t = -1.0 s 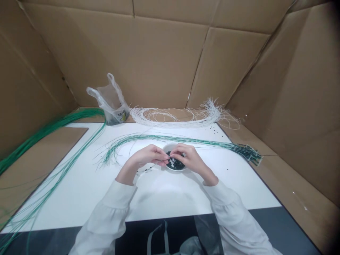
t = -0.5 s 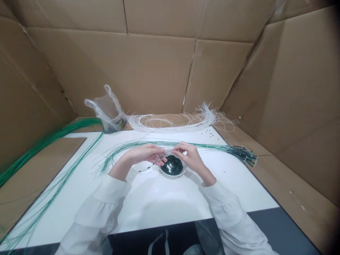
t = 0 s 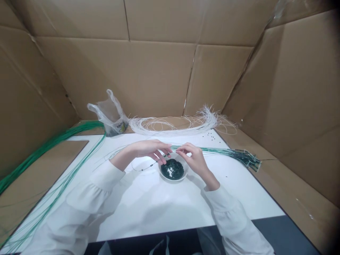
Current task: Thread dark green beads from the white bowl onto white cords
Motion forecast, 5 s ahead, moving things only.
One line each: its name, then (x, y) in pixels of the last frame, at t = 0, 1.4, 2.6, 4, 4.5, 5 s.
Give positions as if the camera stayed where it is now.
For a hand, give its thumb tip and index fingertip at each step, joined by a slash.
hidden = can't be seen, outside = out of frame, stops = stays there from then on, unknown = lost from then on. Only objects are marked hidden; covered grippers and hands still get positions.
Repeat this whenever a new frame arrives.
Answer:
thin white cord with beads: (142, 169) (130, 172) (134, 175) stops
left hand: (173, 147)/(174, 155) (162, 153)/(164, 156) (165, 160)/(165, 163) (167, 161)/(168, 163) stops
right hand: (179, 151)/(176, 153) (175, 166)/(172, 169) (173, 158)/(171, 157) (174, 158)/(172, 157) (174, 160)/(172, 159) (173, 160)/(172, 154)

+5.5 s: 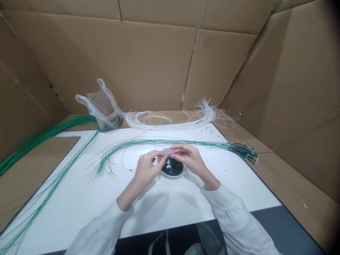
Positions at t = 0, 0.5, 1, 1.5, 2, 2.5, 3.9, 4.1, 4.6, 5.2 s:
right hand: (172, 156)/(171, 150) (172, 156)/(170, 150) (173, 154)/(172, 149) (172, 162)/(168, 159) (170, 162)/(168, 165) (176, 155)/(175, 154) (178, 153)/(177, 148) stops

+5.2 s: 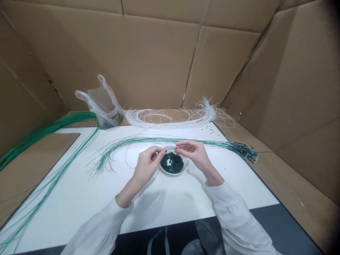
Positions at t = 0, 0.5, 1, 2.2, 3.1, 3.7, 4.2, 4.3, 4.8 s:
right hand: (177, 153)/(176, 146) (177, 152)/(177, 145) (176, 153)/(175, 146) (174, 160)/(171, 163) (173, 161)/(172, 164) (178, 148)/(175, 147) stops

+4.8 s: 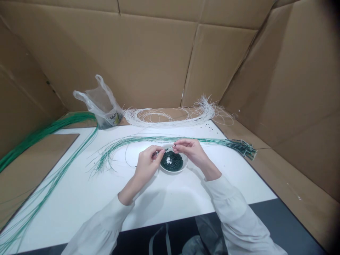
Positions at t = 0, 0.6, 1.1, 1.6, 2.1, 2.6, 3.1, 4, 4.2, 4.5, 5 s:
dark green bead: (174, 145) (174, 146) (173, 147) (173, 148) (172, 148) (172, 148) (169, 153) hidden hidden hidden hidden
right hand: (177, 147)/(175, 144) (176, 148)/(175, 144) (176, 149)/(174, 146) (175, 149)/(172, 141) (175, 149)/(172, 142) (175, 149)/(172, 142) (172, 154)/(169, 145) (173, 155)/(171, 155) (177, 148)/(177, 146) (177, 147)/(177, 143) (178, 144)/(176, 142)

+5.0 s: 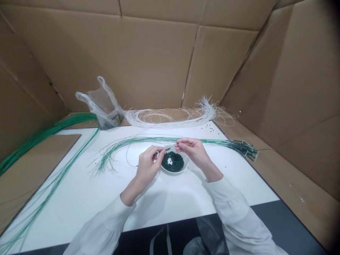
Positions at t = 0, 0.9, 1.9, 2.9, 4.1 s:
thin white cord with beads: (137, 166) (137, 166) (136, 167) (136, 167) (145, 170)
right hand: (179, 145)/(177, 143) (178, 149)/(177, 144) (177, 150)/(176, 145) (176, 151)/(176, 147) (174, 148)/(174, 151)

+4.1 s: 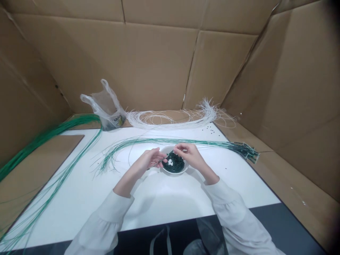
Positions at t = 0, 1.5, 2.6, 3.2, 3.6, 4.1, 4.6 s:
thin white cord with beads: (146, 171) (150, 165) (130, 170) (135, 170) (137, 169) stops
left hand: (161, 148)/(167, 157) (169, 153)/(169, 155) (162, 146)/(162, 148) (166, 149)/(166, 152) (167, 151)/(169, 153) (169, 153)/(171, 155) (169, 153)/(172, 155)
right hand: (175, 149)/(174, 152) (177, 146)/(176, 149) (177, 158)/(173, 160) (176, 155)/(172, 154) (176, 151)/(174, 150) (177, 149)/(174, 146) (178, 148)/(174, 147)

